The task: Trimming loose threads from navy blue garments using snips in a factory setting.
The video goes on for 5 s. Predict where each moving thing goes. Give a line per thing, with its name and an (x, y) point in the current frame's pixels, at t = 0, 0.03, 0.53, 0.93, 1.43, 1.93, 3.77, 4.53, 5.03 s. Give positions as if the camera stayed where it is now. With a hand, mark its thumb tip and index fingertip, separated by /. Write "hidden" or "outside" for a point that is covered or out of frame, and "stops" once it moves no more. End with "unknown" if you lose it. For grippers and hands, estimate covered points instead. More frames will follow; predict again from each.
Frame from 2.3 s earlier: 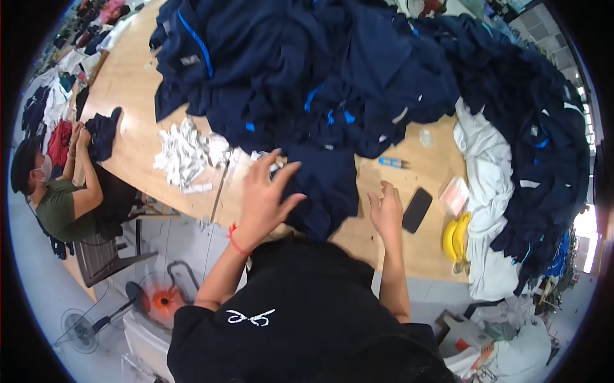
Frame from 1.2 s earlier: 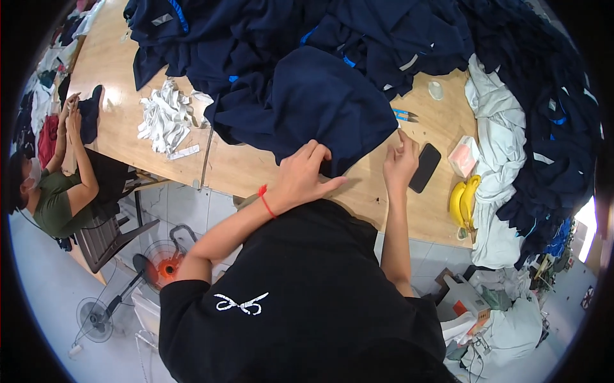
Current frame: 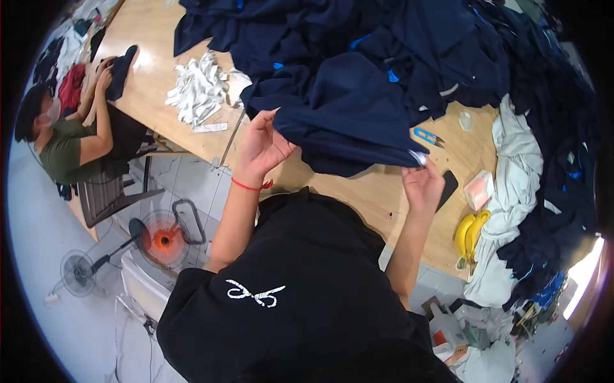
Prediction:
navy garment with white label: (341, 115) (336, 114) (329, 118) (331, 118) (334, 121) (325, 117) (220, 119) outside hidden
left hand: (277, 110)/(289, 108) (273, 108)/(286, 105) (245, 105)/(257, 91) (292, 130)/(287, 84) (321, 168)/(316, 86) (251, 136)/(261, 123) (225, 147)/(205, 121) unknown
right hand: (423, 157)/(421, 149) (429, 156)/(425, 148) (442, 164)/(438, 137) (403, 148)/(405, 118) (386, 165)/(412, 121) (400, 168)/(401, 141) (276, 162)/(257, 122) (263, 180)/(248, 162) unknown

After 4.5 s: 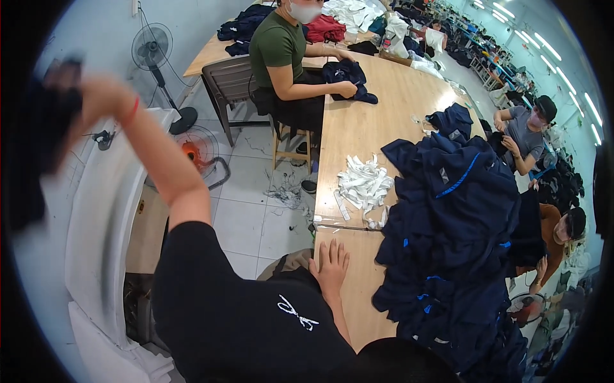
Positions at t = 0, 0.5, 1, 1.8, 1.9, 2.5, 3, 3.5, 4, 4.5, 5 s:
navy garment with blue label: hidden hidden hidden (478, 312) (469, 303) (391, 311) (379, 298) (380, 301) (386, 301) (402, 303) (403, 303)
left hand: (55, 83)/(34, 127) outside (290, 245)/(292, 248) (422, 327)/(438, 317) (417, 295)/(422, 289) (417, 276)/(406, 292) (363, 281)/(367, 264) (362, 284)/(363, 272) (372, 286)/(375, 287) (384, 312)/(388, 302) (394, 299)/(403, 303)

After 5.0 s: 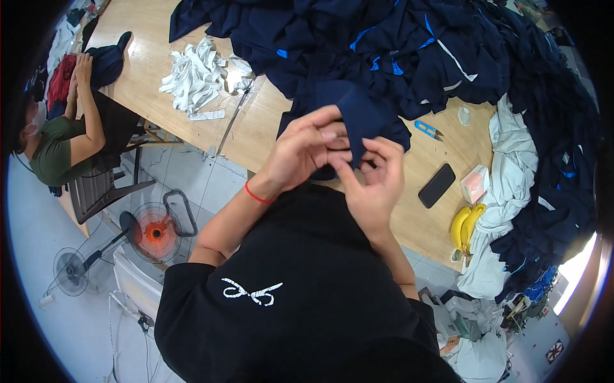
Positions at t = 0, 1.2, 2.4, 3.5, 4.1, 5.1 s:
navy garment with blue label: (353, 117) (341, 138) (340, 124) (349, 117) (368, 121) (349, 131)
left hand: (335, 131)/(352, 117) (252, 89)/(259, 97) (246, 89)/(287, 79) (362, 117)/(370, 125) (370, 138)/(370, 96) (304, 147)/(315, 131)
right hand: (336, 161)/(365, 139) (445, 157)/(436, 158) (437, 149)/(429, 129) (436, 157)/(429, 133) (443, 167)/(443, 145) (398, 171)/(406, 155)

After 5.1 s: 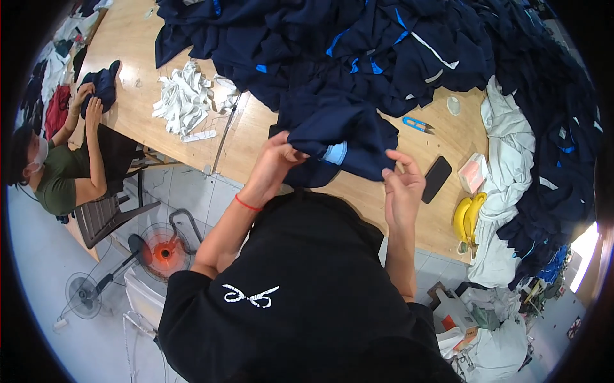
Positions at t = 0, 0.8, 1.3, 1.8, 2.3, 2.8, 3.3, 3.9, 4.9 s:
navy garment with blue label: (334, 136) (337, 137) (350, 141) (350, 141) (348, 141) (351, 143) stops
blue thread snips: (417, 124) (417, 124) (416, 128) (408, 153) (405, 190) (404, 172) (387, 179) (391, 184) (438, 164)
left hand: (293, 157)/(301, 140) (362, 198)/(349, 188) (323, 98)/(330, 91) (345, 137)/(350, 110) (360, 163)/(367, 144) (353, 169)/(356, 158) (350, 182)/(358, 166) (356, 171)/(370, 130) (354, 156)/(364, 126)
right hand: (388, 170)/(394, 153) (391, 183)/(379, 179) (404, 136)/(410, 126) (406, 162)/(413, 148) (375, 169)/(392, 148) (400, 167)/(412, 159) (368, 176)/(387, 170) (370, 171)/(380, 166) (431, 144)/(438, 131)

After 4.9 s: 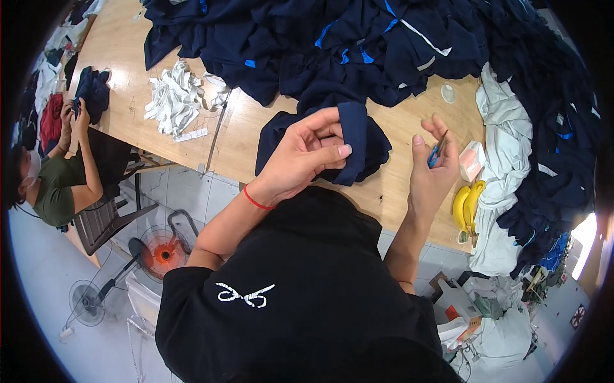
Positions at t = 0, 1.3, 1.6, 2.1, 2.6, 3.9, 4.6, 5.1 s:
navy garment with blue label: (345, 136) (340, 131) (340, 130) (341, 129) (344, 129) (309, 143) (328, 123) (328, 123)
blue thread snips: (435, 153) (378, 170) (378, 169) (381, 167) (378, 166) (394, 156) (422, 141) (421, 125)
left hand: (346, 147)/(355, 116) (353, 151)/(338, 104) (352, 152)/(335, 104) (351, 149)/(334, 101) (356, 155)/(347, 109) (257, 122)/(261, 109) unknown
right hand: (426, 132)/(433, 119) (359, 160)/(375, 160) (360, 159)/(376, 162) (366, 155)/(379, 156) (364, 155)/(378, 157) (371, 150)/(373, 145) (413, 132)/(410, 125) (413, 115)/(409, 107)

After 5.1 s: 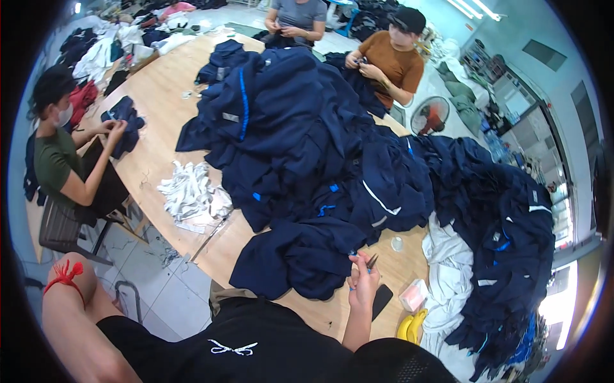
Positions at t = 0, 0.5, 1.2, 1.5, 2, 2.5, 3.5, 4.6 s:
navy garment with blue label: (297, 259) (297, 259) (297, 259) (297, 259) (297, 259) (297, 259) (314, 242) (316, 258)
blue thread snips: (368, 265) (365, 258) (367, 267) (369, 256) (370, 256) (386, 284) (353, 282) (354, 273)
right hand: (363, 257)/(361, 253) (357, 252)/(354, 246) (360, 259)/(357, 255) (361, 251)/(359, 245) (365, 255)/(362, 249) (374, 274)/(376, 270) (344, 271)/(345, 270) (345, 266)/(349, 260)

